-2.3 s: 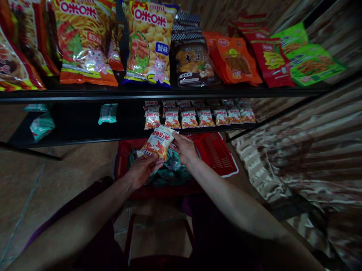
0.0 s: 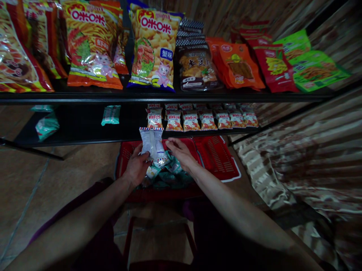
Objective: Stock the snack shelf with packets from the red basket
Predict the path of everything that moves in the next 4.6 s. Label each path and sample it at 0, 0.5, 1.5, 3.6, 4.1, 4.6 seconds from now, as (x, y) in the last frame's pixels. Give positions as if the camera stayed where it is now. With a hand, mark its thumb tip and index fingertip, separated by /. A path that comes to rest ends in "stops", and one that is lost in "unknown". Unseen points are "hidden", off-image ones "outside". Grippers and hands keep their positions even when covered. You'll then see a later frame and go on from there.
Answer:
white and orange snack packet: (153, 144) (149, 143) (147, 144) (149, 149) (149, 152) (150, 142)
left hand: (153, 153)/(149, 143) (149, 149)/(148, 142) (131, 139)/(135, 139) (132, 141)/(132, 143) (137, 146)/(136, 144) (130, 142)/(129, 142)
right hand: (166, 142)/(167, 140) (157, 153)/(157, 144) (158, 149)/(163, 149) (165, 144)/(165, 146) (167, 144)/(163, 143) (163, 148)/(163, 155)

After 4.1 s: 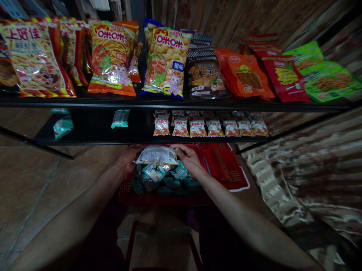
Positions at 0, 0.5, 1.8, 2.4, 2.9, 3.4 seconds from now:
white and orange snack packet: (157, 156) (158, 146) (145, 157) (143, 155) (146, 152) (147, 143)
left hand: (146, 149)/(145, 147) (139, 146)/(138, 145) (132, 145)/(129, 144) (135, 149)/(135, 147) (147, 157)/(144, 151) (147, 148)/(145, 141)
right hand: (175, 149)/(170, 148) (170, 153)/(171, 159) (147, 174)/(150, 170) (143, 170)/(144, 168) (149, 170)/(152, 166) (152, 156)/(156, 150)

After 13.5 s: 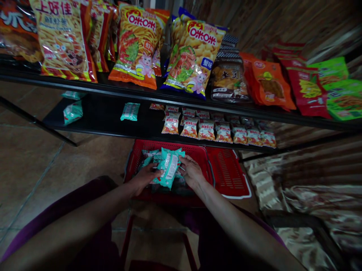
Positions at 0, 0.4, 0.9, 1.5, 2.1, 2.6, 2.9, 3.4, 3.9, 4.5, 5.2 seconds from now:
teal and white snack packet: (169, 167) (167, 159) (174, 158) (176, 159) (165, 160) (167, 154) (163, 155) (161, 157) (157, 160) (163, 179) (173, 158)
left hand: (166, 170)/(162, 166) (157, 165)/(156, 159) (169, 172)/(171, 162) (161, 159)/(161, 162) (154, 145)/(150, 146) (155, 144)/(153, 145) (152, 144)/(151, 144) (147, 142)/(144, 142) (146, 140)/(144, 141) (164, 155)/(164, 157) (160, 157)/(158, 158)
right hand: (178, 156)/(182, 158) (180, 152)/(184, 151) (180, 151)/(182, 148) (185, 151)/(186, 146) (173, 164)/(177, 161) (171, 165)/(177, 167) (167, 171)/(173, 172) (166, 174)/(172, 174) (163, 179)/(167, 174) (167, 160)/(168, 158) (187, 145)/(189, 148)

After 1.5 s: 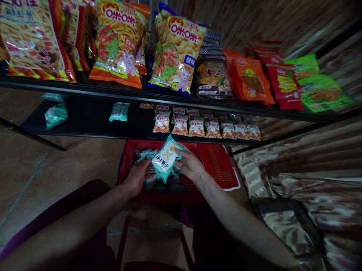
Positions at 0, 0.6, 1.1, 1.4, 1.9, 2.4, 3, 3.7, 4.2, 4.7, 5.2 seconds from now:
teal and white snack packet: (166, 158) (155, 159) (156, 153) (153, 154) (151, 156) (147, 160) (154, 178) (163, 156) (163, 157) (162, 157) (159, 154)
left hand: (151, 158)/(152, 161) (144, 145)/(140, 147) (144, 144)/(142, 145) (141, 145)/(140, 144) (136, 142)/(133, 143) (134, 140)/(133, 142) (154, 155)/(154, 156) (150, 156)/(148, 158) (152, 166)/(152, 164) (151, 165)/(152, 163) (147, 163)/(147, 161)
right hand: (175, 149)/(175, 144) (164, 162)/(168, 160) (161, 164)/(168, 165) (157, 170)/(164, 171) (156, 174)/(162, 173) (154, 179)/(158, 174) (157, 159)/(158, 158) (176, 143)/(179, 146) (177, 144)/(179, 146) (177, 143)/(179, 146) (173, 147)/(174, 147)

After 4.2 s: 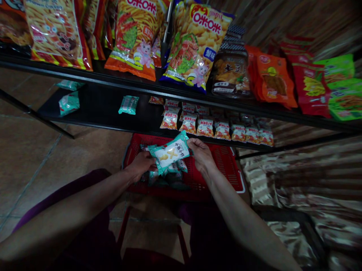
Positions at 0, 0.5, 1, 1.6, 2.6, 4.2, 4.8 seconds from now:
teal and white snack packet: (170, 153) (169, 153) (166, 149) (167, 148) (169, 148) (165, 137) (163, 139)
left hand: (159, 160)/(158, 159) (157, 159)/(158, 157) (154, 157)/(154, 155) (155, 156)/(156, 154) (159, 159)/(155, 156) (163, 148)/(163, 152) (161, 150)/(154, 148)
right hand: (186, 141)/(188, 143) (186, 140)/(187, 143) (181, 144)/(182, 144) (184, 142)/(186, 144) (186, 140)/(188, 142) (171, 149)/(176, 148) (172, 150)/(172, 145)

